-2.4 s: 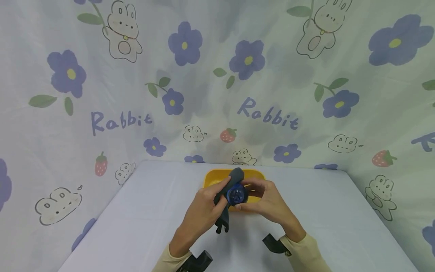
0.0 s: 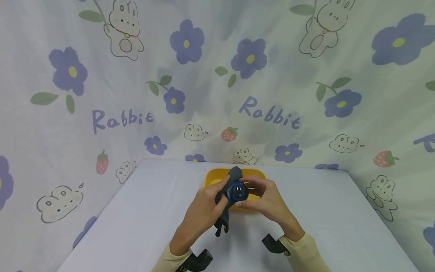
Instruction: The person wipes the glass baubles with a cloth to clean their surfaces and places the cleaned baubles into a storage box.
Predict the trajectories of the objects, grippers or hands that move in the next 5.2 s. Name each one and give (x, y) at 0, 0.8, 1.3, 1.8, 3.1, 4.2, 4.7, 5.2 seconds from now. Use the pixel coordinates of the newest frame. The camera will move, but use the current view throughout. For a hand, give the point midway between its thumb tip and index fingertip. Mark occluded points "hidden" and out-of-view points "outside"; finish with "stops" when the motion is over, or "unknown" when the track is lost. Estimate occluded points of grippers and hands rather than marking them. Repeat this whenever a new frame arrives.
blue glass bauble: (238, 192) (241, 186) (243, 183) (241, 187) (239, 191) (242, 185) (238, 192) (237, 191)
right hand: (231, 193) (234, 187) (236, 185) (234, 189) (231, 193) (236, 186) (230, 192) (230, 190)

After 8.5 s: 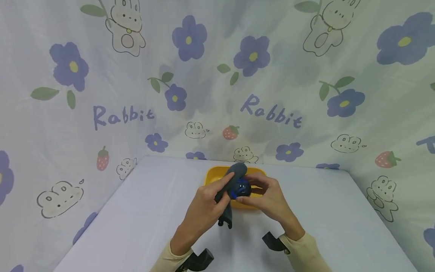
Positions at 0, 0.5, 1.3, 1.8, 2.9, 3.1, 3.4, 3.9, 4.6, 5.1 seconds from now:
blue glass bauble: (242, 189) (241, 192) (249, 180) (247, 185) (242, 192) (243, 191) (243, 190) (249, 187) (261, 178) (261, 175)
dark gray cleaning cloth: (228, 193) (227, 197) (235, 202) (231, 197) (230, 206) (231, 208) (232, 208) (232, 207) (237, 207) (220, 224)
left hand: (224, 185) (224, 185) (226, 187) (225, 186) (223, 186) (224, 186) (223, 186) (222, 186) (220, 185) (204, 205)
right hand: (233, 189) (233, 190) (243, 178) (238, 185) (234, 193) (235, 192) (235, 191) (241, 188) (253, 178) (255, 176)

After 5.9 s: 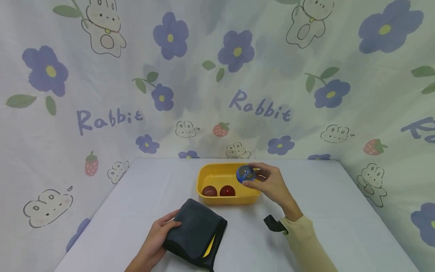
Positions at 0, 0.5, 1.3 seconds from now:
blue glass bauble: (245, 175) (244, 177) (244, 186)
right hand: (239, 175) (237, 179) (235, 187)

